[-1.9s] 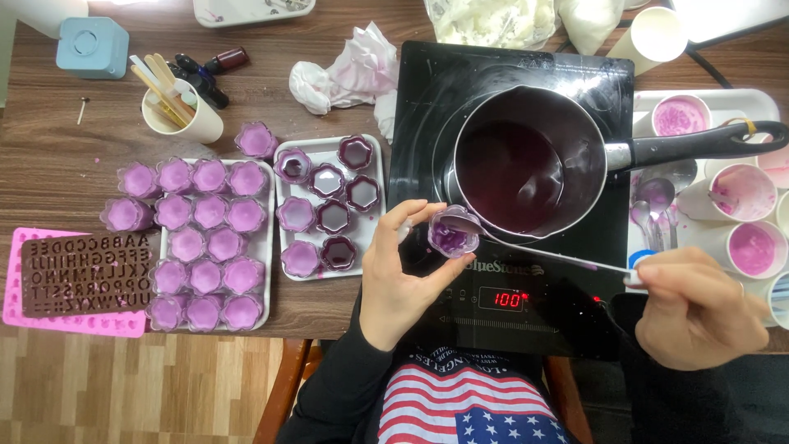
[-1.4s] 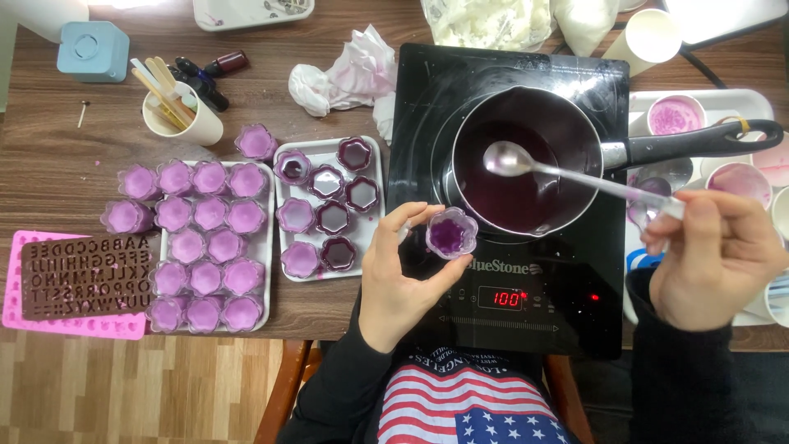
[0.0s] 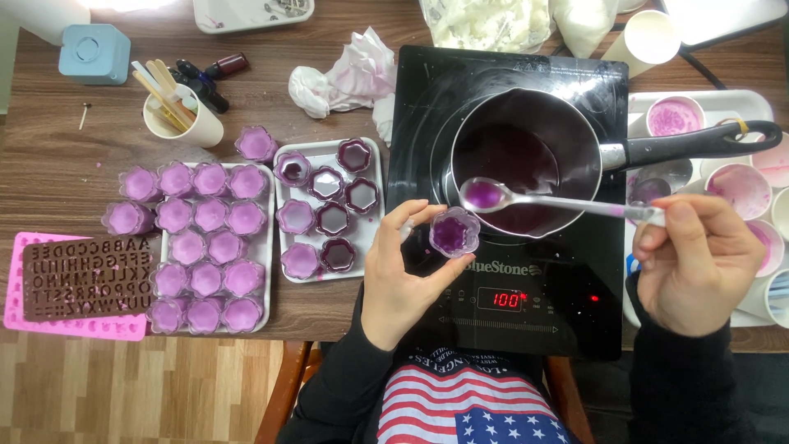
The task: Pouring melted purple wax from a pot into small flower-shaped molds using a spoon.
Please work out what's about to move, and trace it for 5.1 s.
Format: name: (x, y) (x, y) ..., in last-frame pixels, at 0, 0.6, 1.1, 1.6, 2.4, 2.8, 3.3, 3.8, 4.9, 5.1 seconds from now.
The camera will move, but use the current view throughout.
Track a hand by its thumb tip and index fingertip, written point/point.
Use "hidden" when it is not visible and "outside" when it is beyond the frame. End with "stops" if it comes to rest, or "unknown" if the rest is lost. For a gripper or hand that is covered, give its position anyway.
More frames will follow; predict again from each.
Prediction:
long-handled metal spoon: (567, 203) (546, 256) (588, 169) (548, 200) (572, 191) (544, 238) (574, 208) (566, 163) (562, 209) (543, 231)
right hand: (678, 205)/(660, 215) (645, 262)/(650, 262) (685, 181)/(673, 185) (604, 195)/(598, 198) (679, 200)/(662, 204) (649, 234)/(638, 238) (692, 217)/(678, 228) (629, 180)/(623, 182) (672, 205)/(653, 213) (645, 224)/(631, 230)

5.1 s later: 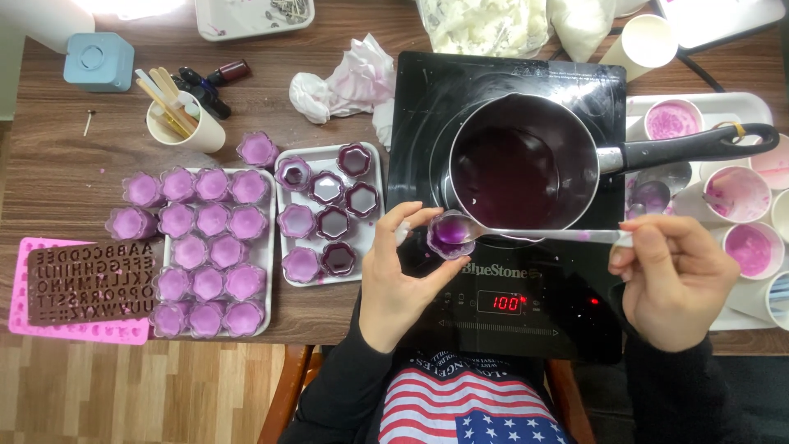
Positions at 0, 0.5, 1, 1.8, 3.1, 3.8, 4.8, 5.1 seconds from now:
long-handled metal spoon: (542, 234) (554, 240) (574, 167) (559, 187) (590, 170) (547, 196) (541, 248) (555, 236)
right hand: (644, 227)/(631, 232) (679, 247)/(672, 254) (636, 172)/(632, 178) (654, 189)/(641, 196) (690, 182)/(678, 186) (625, 187)/(614, 195) (648, 246)/(644, 245) (687, 237)/(675, 252)

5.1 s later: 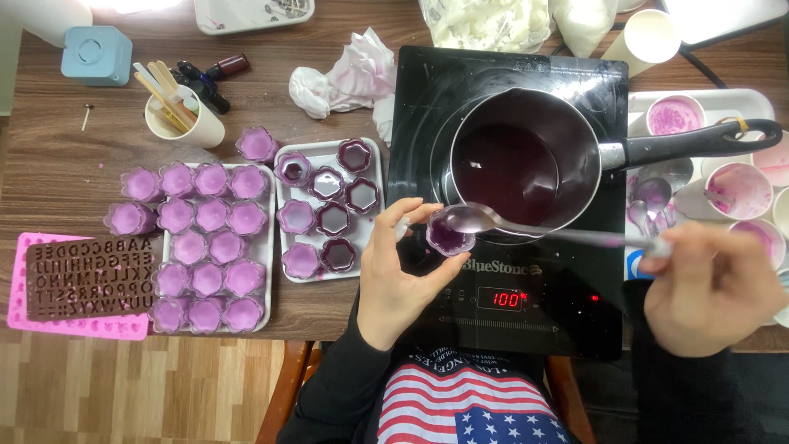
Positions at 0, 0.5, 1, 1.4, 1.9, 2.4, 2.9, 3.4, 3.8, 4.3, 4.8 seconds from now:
long-handled metal spoon: (557, 233) (576, 162) (545, 193) (557, 183) (552, 221) (561, 234) (573, 157) (547, 190) (559, 184) (542, 231) (566, 228)
right hand: (691, 235)/(679, 250) (644, 168)/(643, 170) (618, 186)/(608, 190) (654, 181)/(639, 190) (656, 211)/(639, 218) (691, 237)/(681, 239) (639, 164)/(638, 166) (624, 182)/(613, 190) (656, 183)/(643, 190) (648, 222)/(636, 228) (692, 238)/(681, 245)

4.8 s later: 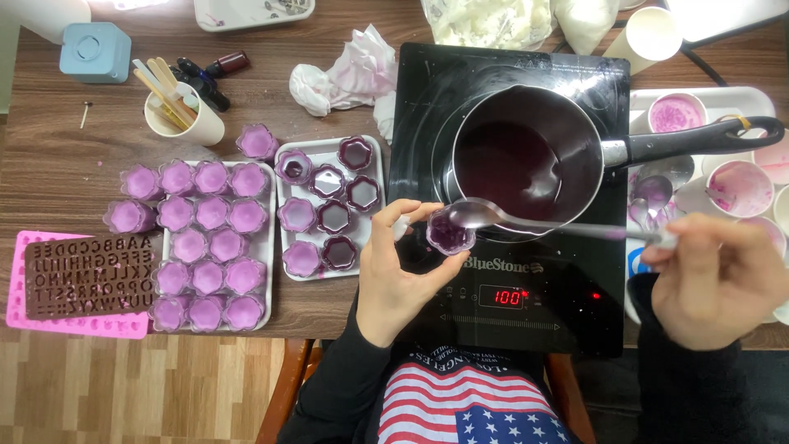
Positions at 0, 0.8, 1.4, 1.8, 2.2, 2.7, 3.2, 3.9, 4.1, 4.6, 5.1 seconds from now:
long-handled metal spoon: (567, 227) (548, 175) (557, 179) (565, 200) (543, 242) (597, 179) (553, 165) (557, 179) (567, 191) (543, 245) (596, 162)
right hand: (693, 236)/(683, 244) (614, 172)/(608, 174) (650, 175)/(635, 184) (673, 197)/(655, 201) (648, 236)/(646, 236) (725, 193)/(704, 207) (620, 165)/(613, 170) (653, 174)/(636, 181) (669, 188)/(653, 193) (649, 249)/(649, 244) (713, 178)/(696, 188)

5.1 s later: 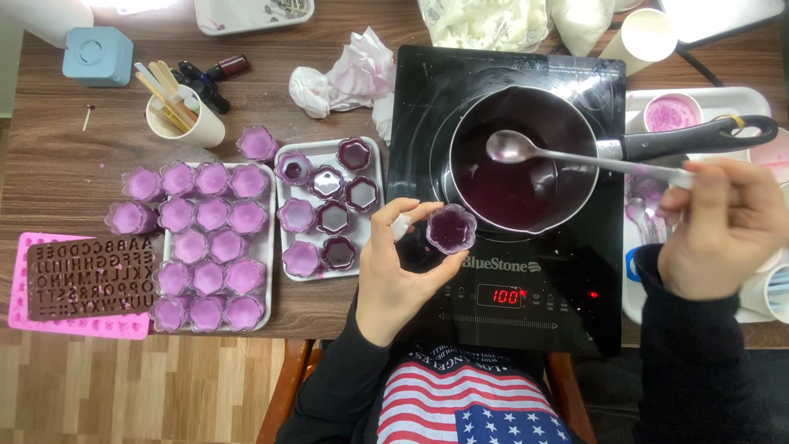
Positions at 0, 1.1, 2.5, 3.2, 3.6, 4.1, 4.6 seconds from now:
long-handled metal spoon: (594, 162) (550, 178) (575, 154) (548, 183) (564, 190) (545, 250) (594, 165)
right hand: (710, 177)/(693, 187) (643, 171)/(628, 180) (649, 158)/(643, 167) (633, 175)/(621, 185) (668, 184)/(648, 194) (655, 257)/(661, 258) (693, 173)/(680, 183)

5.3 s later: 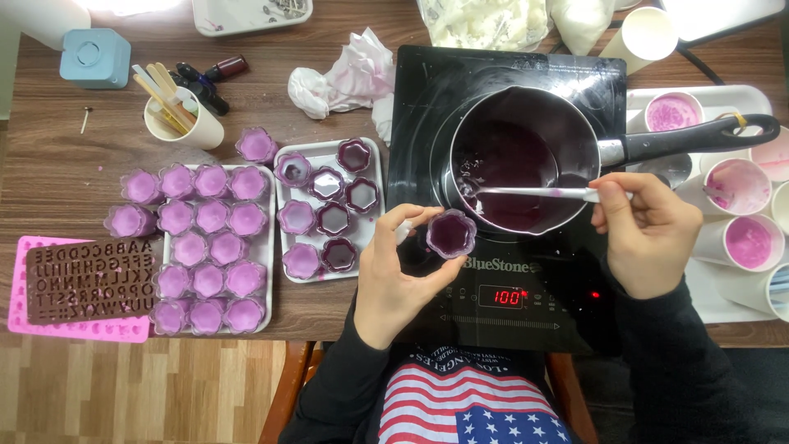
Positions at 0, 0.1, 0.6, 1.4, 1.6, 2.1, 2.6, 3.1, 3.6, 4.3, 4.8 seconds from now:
long-handled metal spoon: (540, 191) (542, 191) (561, 187) (562, 234) (595, 173) (551, 175) (547, 179) (559, 215) (552, 251) (549, 171) (550, 182)
right hand: (603, 184)/(596, 190) (612, 181)/(604, 183) (662, 185)/(645, 195) (695, 237)/(684, 241) (709, 185)/(696, 196) (615, 177)/(609, 181) (634, 181)/(620, 187) (668, 213)/(649, 219) (672, 266)/(669, 262) (615, 170)/(610, 175) (640, 184)/(625, 190)

